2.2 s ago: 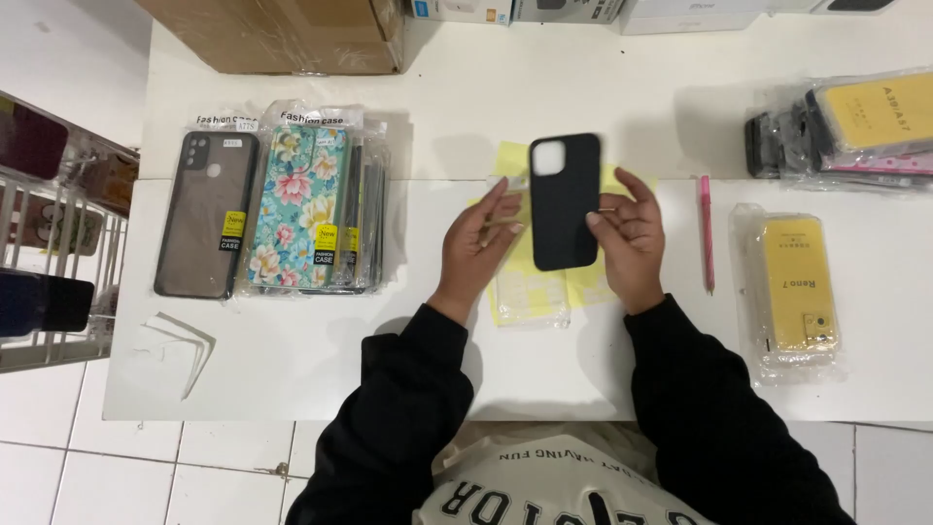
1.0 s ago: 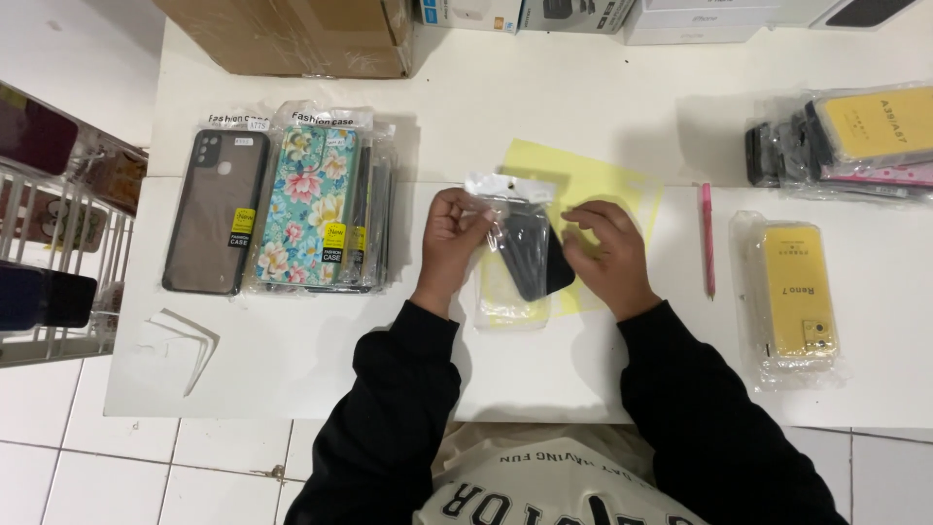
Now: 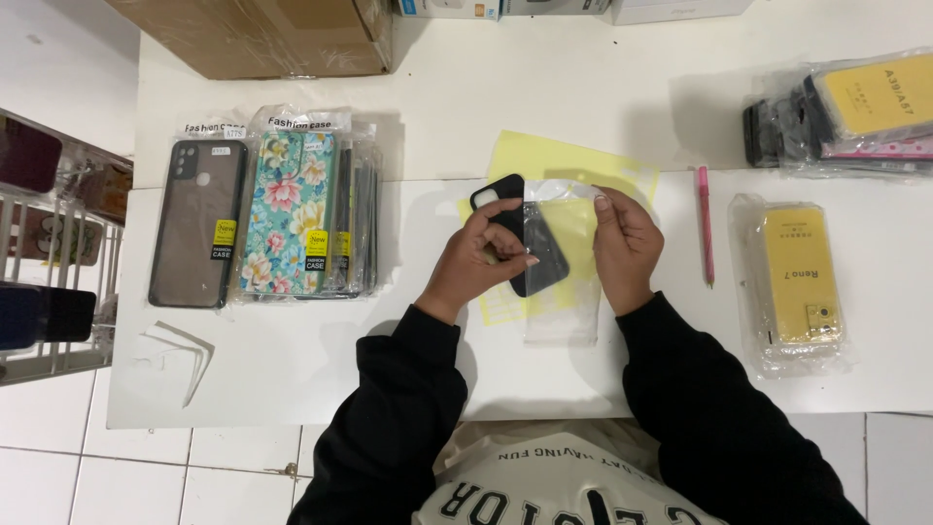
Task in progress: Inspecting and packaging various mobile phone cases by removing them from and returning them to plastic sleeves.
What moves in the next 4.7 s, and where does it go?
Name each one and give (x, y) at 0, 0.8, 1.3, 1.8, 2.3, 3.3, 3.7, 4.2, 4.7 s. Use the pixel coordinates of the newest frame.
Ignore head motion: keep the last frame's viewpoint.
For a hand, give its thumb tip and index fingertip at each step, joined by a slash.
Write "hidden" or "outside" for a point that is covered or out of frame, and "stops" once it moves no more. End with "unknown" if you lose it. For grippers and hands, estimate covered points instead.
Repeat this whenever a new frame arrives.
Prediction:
black phone case: (520, 236) (520, 236) (520, 236) (520, 236) (520, 236) (520, 236) (520, 236) (538, 269) (549, 268)
clear plastic sleeve: (561, 262) (536, 205) (560, 205) (532, 215) (505, 223) (500, 237) (505, 234) (515, 234) (528, 252)
pink pen: (704, 225) (704, 225) (704, 225) (704, 225) (704, 225) (688, 244) (619, 215) (622, 206) (607, 216)
yellow label sheet: (566, 225) (566, 225) (566, 225) (566, 225) (566, 225) (566, 225) (566, 225) (553, 246) (575, 244)
left hand: (532, 263)/(518, 205) (508, 233)/(483, 177) (525, 247)/(493, 180) (495, 217)/(481, 175) (489, 218)/(480, 181) (537, 254)/(536, 228) (542, 258)/(538, 236) (539, 267)/(539, 245) (571, 326)/(582, 249)
right hand: (607, 201)/(598, 190) (573, 218)/(596, 180) (586, 211)/(626, 169) (550, 249)/(583, 170) (573, 251)/(579, 187) (707, 207)/(684, 231) (572, 231)/(609, 213) (600, 233)/(605, 210) (583, 230)/(588, 207)

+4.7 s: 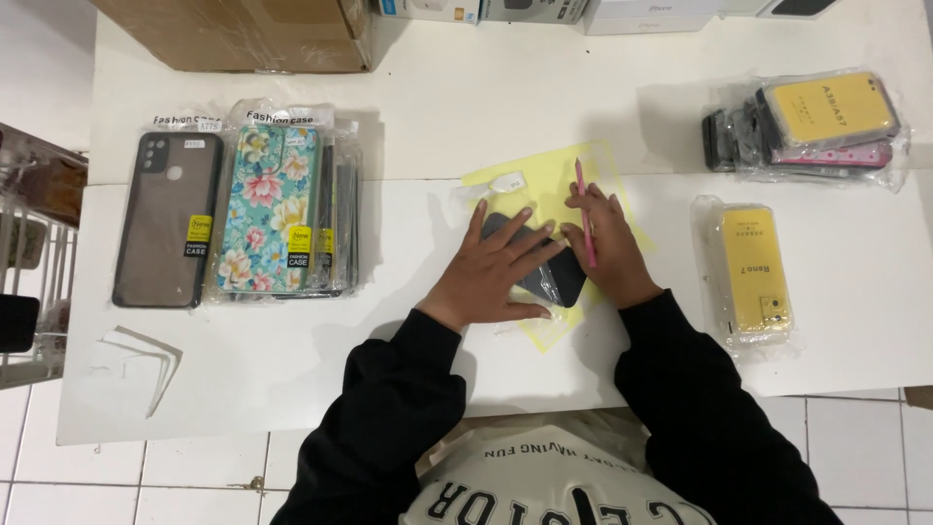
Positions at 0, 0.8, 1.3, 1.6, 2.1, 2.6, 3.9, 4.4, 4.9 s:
black phone case: (535, 261) (514, 287) stops
pink pen: (585, 213) (578, 214) (662, 177) (655, 154) (645, 179) (633, 174) stops
left hand: (554, 319)/(563, 244) (553, 287)/(543, 270) (614, 296)/(598, 240) (612, 274)/(585, 225) (604, 270)/(588, 229) stops
right hand: (563, 227)/(567, 204) (560, 238)/(552, 209) (686, 161)/(638, 158) (598, 162)/(623, 162) (574, 169)/(593, 173) (566, 177)/(586, 197) stops

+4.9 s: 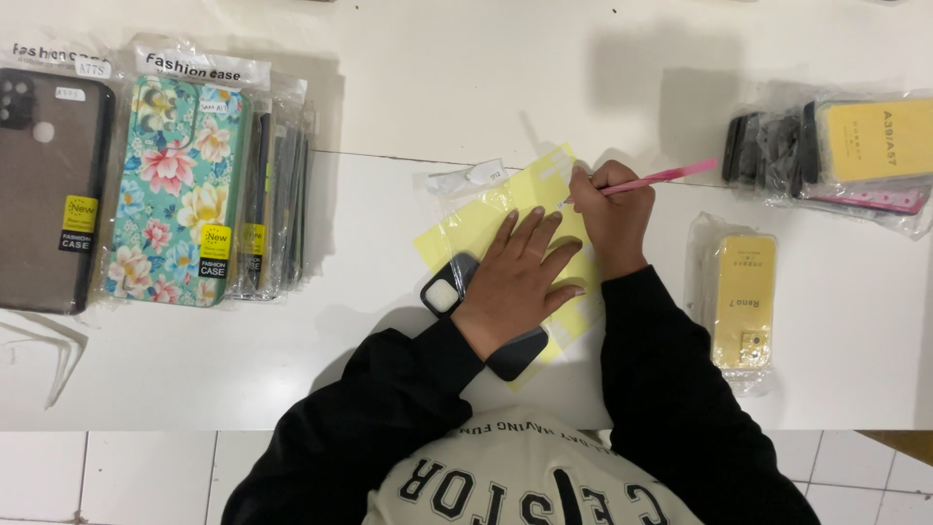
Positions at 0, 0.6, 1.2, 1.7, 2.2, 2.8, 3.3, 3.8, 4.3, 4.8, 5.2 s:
black phone case: (483, 315) (483, 315) (483, 315) (483, 315) (496, 337) (498, 308) (485, 293) (450, 272) (479, 290) (518, 286) (519, 283)
clear plastic sleeve: (499, 244) (499, 244) (499, 244) (499, 244) (499, 244) (499, 244) (484, 249) (512, 267) (487, 313) stops
pink pen: (641, 182) (644, 183) (656, 184) (682, 184) (716, 189) (659, 220) (634, 247) stops
left hand: (585, 288)/(576, 240) (586, 288)/(577, 241) (585, 288)/(578, 240) (598, 301)/(584, 281) (482, 278)/(481, 254) (468, 328)/(450, 281) (452, 311)/(414, 249) (397, 272)/(365, 236) (434, 265)/(422, 227) (492, 292)/(498, 262) (501, 302)/(509, 276)
right hand: (573, 170)/(586, 201) (578, 172)/(589, 201) (588, 172)/(601, 199) (619, 149)/(621, 184) (689, 127)/(666, 154) (637, 233)/(664, 244) (527, 311)/(535, 264) (557, 274)/(543, 265) (539, 338)/(547, 271) (491, 335)/(554, 256) (501, 327)/(540, 247)

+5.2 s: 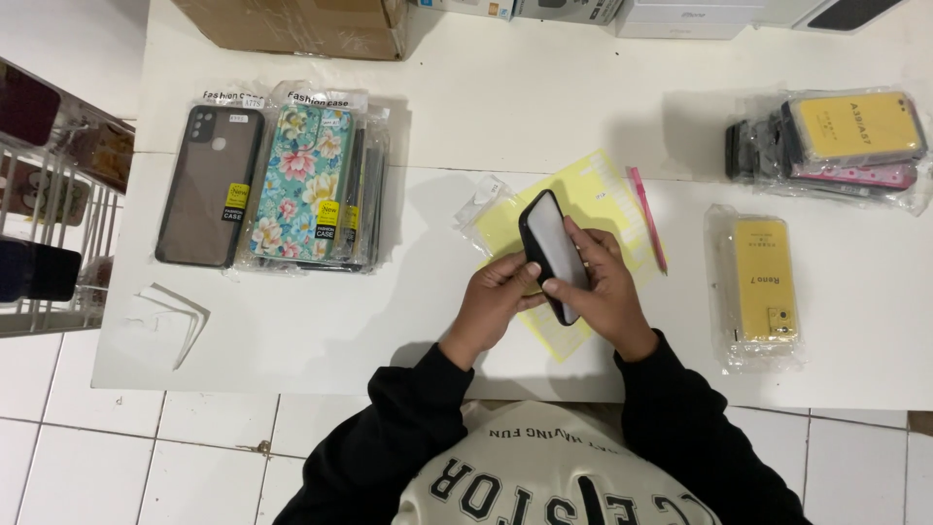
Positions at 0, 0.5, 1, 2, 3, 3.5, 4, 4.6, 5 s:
black phone case: (554, 257) (552, 251) (548, 243) (531, 254) stops
small white sticker label: (602, 197) (602, 197) (602, 197) (602, 197) (603, 195) (607, 194) (603, 194) (528, 251) (522, 250)
left hand: (540, 265)/(545, 247) (536, 257)/(535, 242) (488, 239)/(476, 213) (511, 248)/(501, 219) (512, 247)/(504, 220) (511, 247)/(503, 220) (511, 247)/(503, 221) (527, 261)/(517, 248) (518, 255)/(515, 250)
right hand: (542, 287)/(569, 220) (564, 250)/(578, 219) (562, 275)/(558, 257) (599, 202)/(609, 192) (604, 199)/(609, 197) (604, 199)/(616, 192) (608, 195)/(610, 196) (538, 247)/(538, 246) (529, 247)/(533, 249)

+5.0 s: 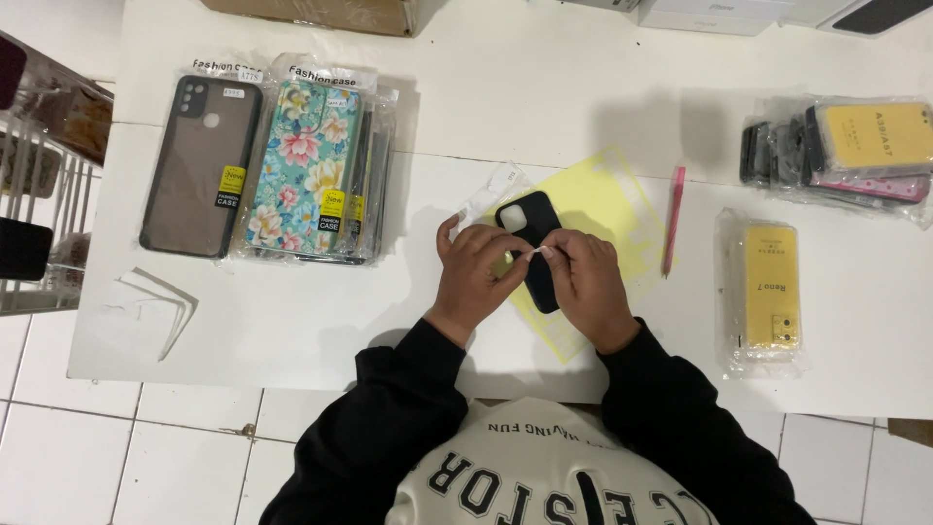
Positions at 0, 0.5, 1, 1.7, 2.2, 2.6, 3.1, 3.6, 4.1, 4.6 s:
black phone case: (538, 251) (538, 251) (538, 251) (542, 254) (542, 254) (542, 252) (551, 249) (631, 211) (596, 220) (599, 242)
clear plastic sleeve: (532, 238) (532, 238) (532, 238) (532, 238) (532, 238) (532, 238) (532, 238) (532, 238) (549, 227) (482, 182)
small white sticker label: (536, 249) (534, 252) (543, 253) (536, 202) (530, 205) (533, 204) (554, 213) (671, 170) (628, 179) (601, 191)
left hand: (531, 254)/(528, 249) (528, 254)/(526, 251) (533, 257)/(531, 246) (543, 276)/(497, 194) (544, 275)/(497, 191) (543, 277)/(503, 193) (561, 293)/(517, 217) (547, 286)/(512, 263) (572, 266)/(572, 253) (513, 198)/(508, 185)
right hand: (543, 247)/(546, 248) (541, 254)/(546, 245) (549, 252)/(552, 250) (528, 190)/(547, 196) (523, 203)/(542, 205) (543, 190)/(563, 183) (575, 288)/(576, 264) (657, 246)/(657, 236) (636, 253)/(634, 243) (640, 264)/(648, 261)

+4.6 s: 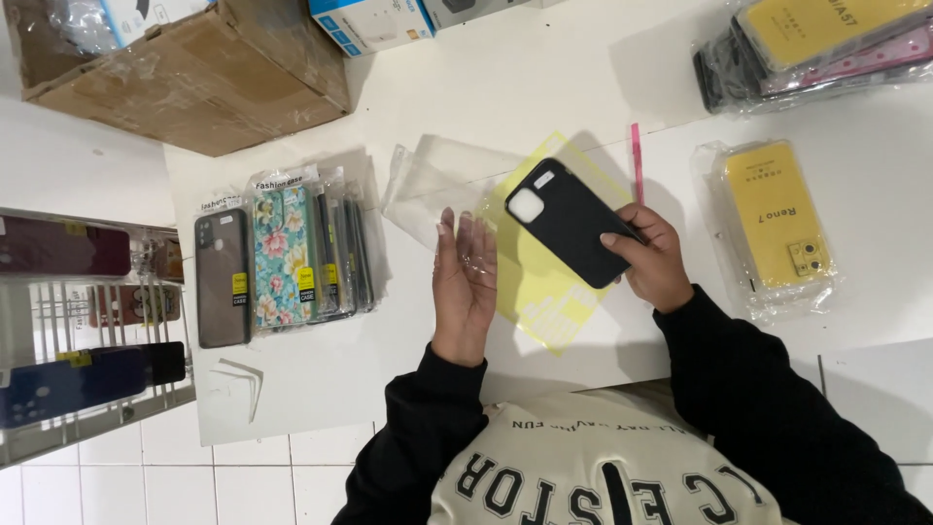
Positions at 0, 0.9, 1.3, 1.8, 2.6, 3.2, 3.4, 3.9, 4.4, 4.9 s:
black phone case: (573, 223) (556, 254) (549, 259) (547, 255) (519, 236) (497, 228) (501, 229) (514, 222) (480, 222) (504, 221)
clear plastic sleeve: (448, 206) (470, 213) (487, 216) (475, 211) (511, 230) (495, 228) (498, 228) (512, 222) (482, 222) (496, 219)
small white sticker label: (544, 179) (514, 220) (504, 230) (504, 222) (478, 204) (451, 204) (457, 203) (477, 187) (434, 202) (458, 194)
left hand: (439, 224)/(447, 208) (459, 225)/(463, 207) (504, 239)/(481, 212) (466, 237)/(462, 222) (526, 259)/(514, 250) (531, 265)/(513, 258) (538, 265)/(520, 255) (538, 268)/(518, 252) (516, 262)/(494, 244) (547, 265)/(507, 228)
right hand: (601, 237)/(610, 232) (588, 257)/(591, 251) (579, 262)/(578, 256) (574, 258)/(569, 248) (577, 264)/(569, 217) (573, 241)/(571, 212) (571, 242)/(570, 225) (595, 237)/(609, 233) (588, 250)/(596, 242) (575, 243)/(575, 220)

